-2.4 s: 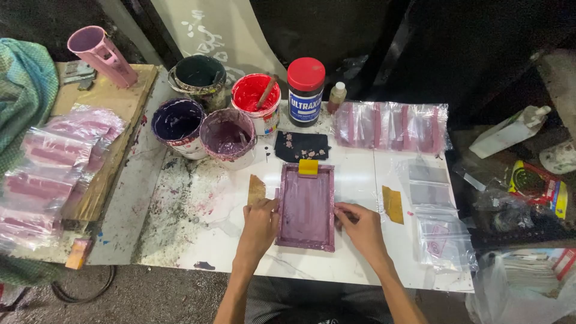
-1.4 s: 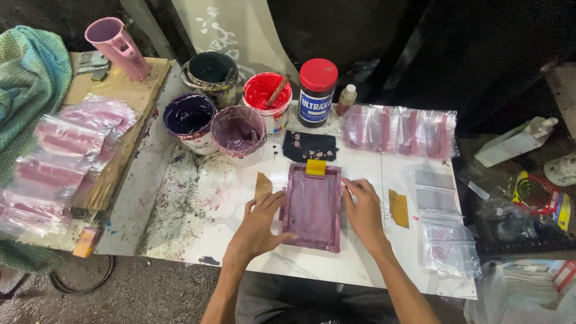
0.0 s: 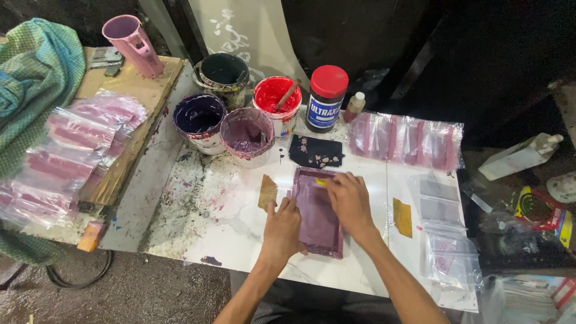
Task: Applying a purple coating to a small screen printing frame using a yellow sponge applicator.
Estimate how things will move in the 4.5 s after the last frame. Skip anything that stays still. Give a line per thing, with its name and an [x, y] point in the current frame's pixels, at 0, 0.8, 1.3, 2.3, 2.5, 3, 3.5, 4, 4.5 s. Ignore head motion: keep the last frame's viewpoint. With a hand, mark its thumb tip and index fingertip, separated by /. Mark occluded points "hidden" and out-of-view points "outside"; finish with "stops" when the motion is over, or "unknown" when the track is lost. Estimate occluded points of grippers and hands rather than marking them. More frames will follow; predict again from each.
yellow sponge applicator: [323, 183] [314, 234] [314, 179] [322, 188] [319, 196] [322, 180] [314, 237] [316, 190] [316, 178]
right hand: [327, 185]/[325, 185] [322, 240]/[315, 238] [316, 181]/[314, 182] [327, 191]/[323, 191] [322, 206]/[318, 202] [326, 185]/[323, 182] [330, 249]/[317, 236] [319, 198]/[315, 194] [321, 180]/[316, 179]

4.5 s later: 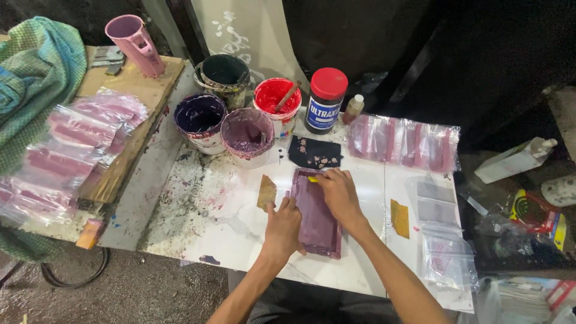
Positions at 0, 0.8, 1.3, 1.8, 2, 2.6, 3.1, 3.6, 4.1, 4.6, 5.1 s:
yellow sponge applicator: [315, 179] [320, 206] [322, 192] [325, 207] [321, 183] [322, 183] [312, 217] [319, 213] [315, 194] [317, 178] [310, 238]
right hand: [321, 181]/[315, 180] [327, 212]/[320, 213] [328, 193]/[323, 194] [332, 212]/[324, 213] [326, 184]/[321, 185] [330, 188]/[321, 181] [324, 228]/[317, 220] [324, 220]/[319, 220] [320, 201]/[318, 202] [322, 179]/[317, 181] [311, 250]/[310, 240]

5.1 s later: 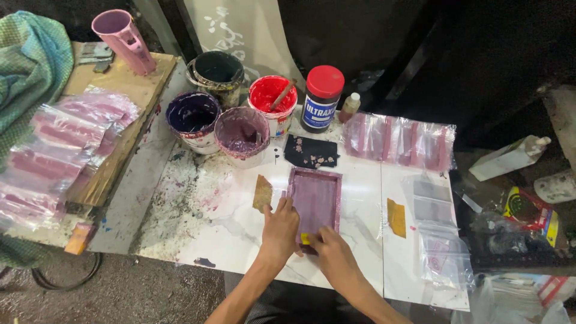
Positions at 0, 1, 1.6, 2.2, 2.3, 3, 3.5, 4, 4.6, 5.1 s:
yellow sponge applicator: [307, 238] [311, 187] [315, 191] [308, 231] [313, 211] [302, 199] [301, 241] [314, 213] [317, 180] [310, 239]
right hand: [308, 251]/[307, 241] [314, 191]/[312, 191] [322, 195]/[315, 194] [320, 237]/[312, 237] [323, 219]/[315, 218] [306, 202]/[304, 203] [311, 243]/[309, 244] [322, 218]/[317, 226] [322, 182]/[319, 185] [312, 249]/[310, 242]

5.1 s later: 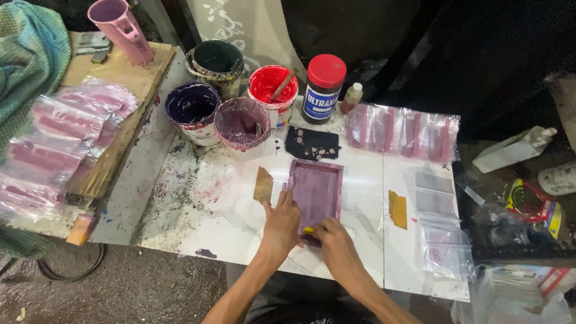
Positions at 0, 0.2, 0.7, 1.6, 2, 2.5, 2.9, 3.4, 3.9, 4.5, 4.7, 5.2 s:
yellow sponge applicator: [310, 230] [317, 198] [310, 187] [305, 216] [311, 207] [314, 166] [319, 160] [345, 178] stops
left hand: [303, 246]/[289, 213] [301, 250]/[290, 212] [302, 249]/[292, 211] [302, 245]/[292, 207] [300, 249]/[291, 209] [300, 249]/[291, 211] [302, 246]/[292, 207] [257, 209]/[273, 203] [259, 210]/[273, 205] [264, 208]/[275, 204] [265, 204]/[274, 207] [263, 205]/[274, 210]
right hand: [312, 241]/[310, 233] [322, 201]/[318, 203] [311, 195]/[309, 193] [325, 227]/[312, 218] [321, 210]/[314, 210] [317, 168]/[313, 169] [323, 166]/[321, 157] [340, 209]/[346, 192] [331, 219]/[342, 196] stops

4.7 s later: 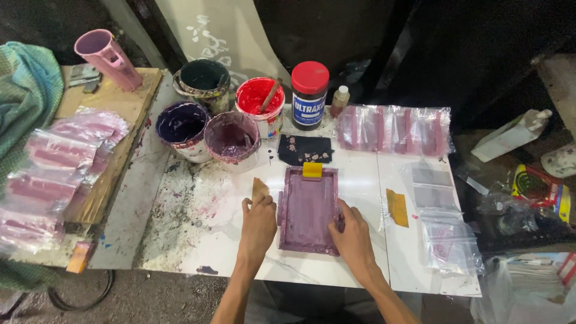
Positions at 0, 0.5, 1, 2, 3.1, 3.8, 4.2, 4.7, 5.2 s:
small purple screen printing frame: [310, 211] [310, 211] [310, 211] [310, 211] [345, 214] stops
right hand: [330, 222]/[339, 199] [332, 221]/[339, 197] [331, 224]/[337, 202] [332, 221]/[339, 201] [366, 225]/[373, 201] [365, 226]/[372, 201] [366, 227]/[372, 202] [381, 218]/[381, 201] [369, 222]/[372, 208]

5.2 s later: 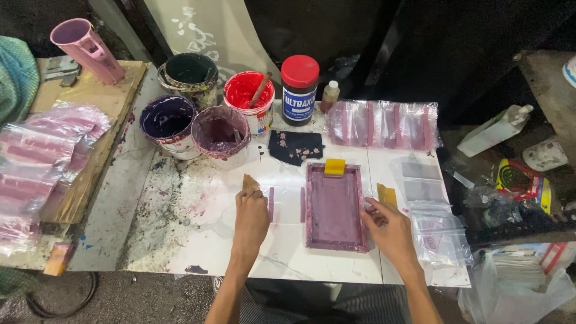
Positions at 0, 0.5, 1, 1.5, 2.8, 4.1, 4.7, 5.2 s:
yellow sponge applicator: [335, 167] [335, 167] [335, 167] [335, 167] [335, 167] [327, 175] [332, 229] [316, 169]
left hand: [260, 207]/[265, 206] [255, 211]/[265, 213] [253, 213]/[265, 213] [248, 211]/[261, 213] [328, 246]/[311, 199] [325, 253]/[313, 210] stops
right hand: [361, 215]/[364, 201] [359, 222]/[362, 198] [359, 219]/[361, 199] [361, 218]/[363, 200] [346, 162]/[342, 151] [336, 177]/[330, 174] [331, 238]/[340, 240] [325, 177]/[319, 172]

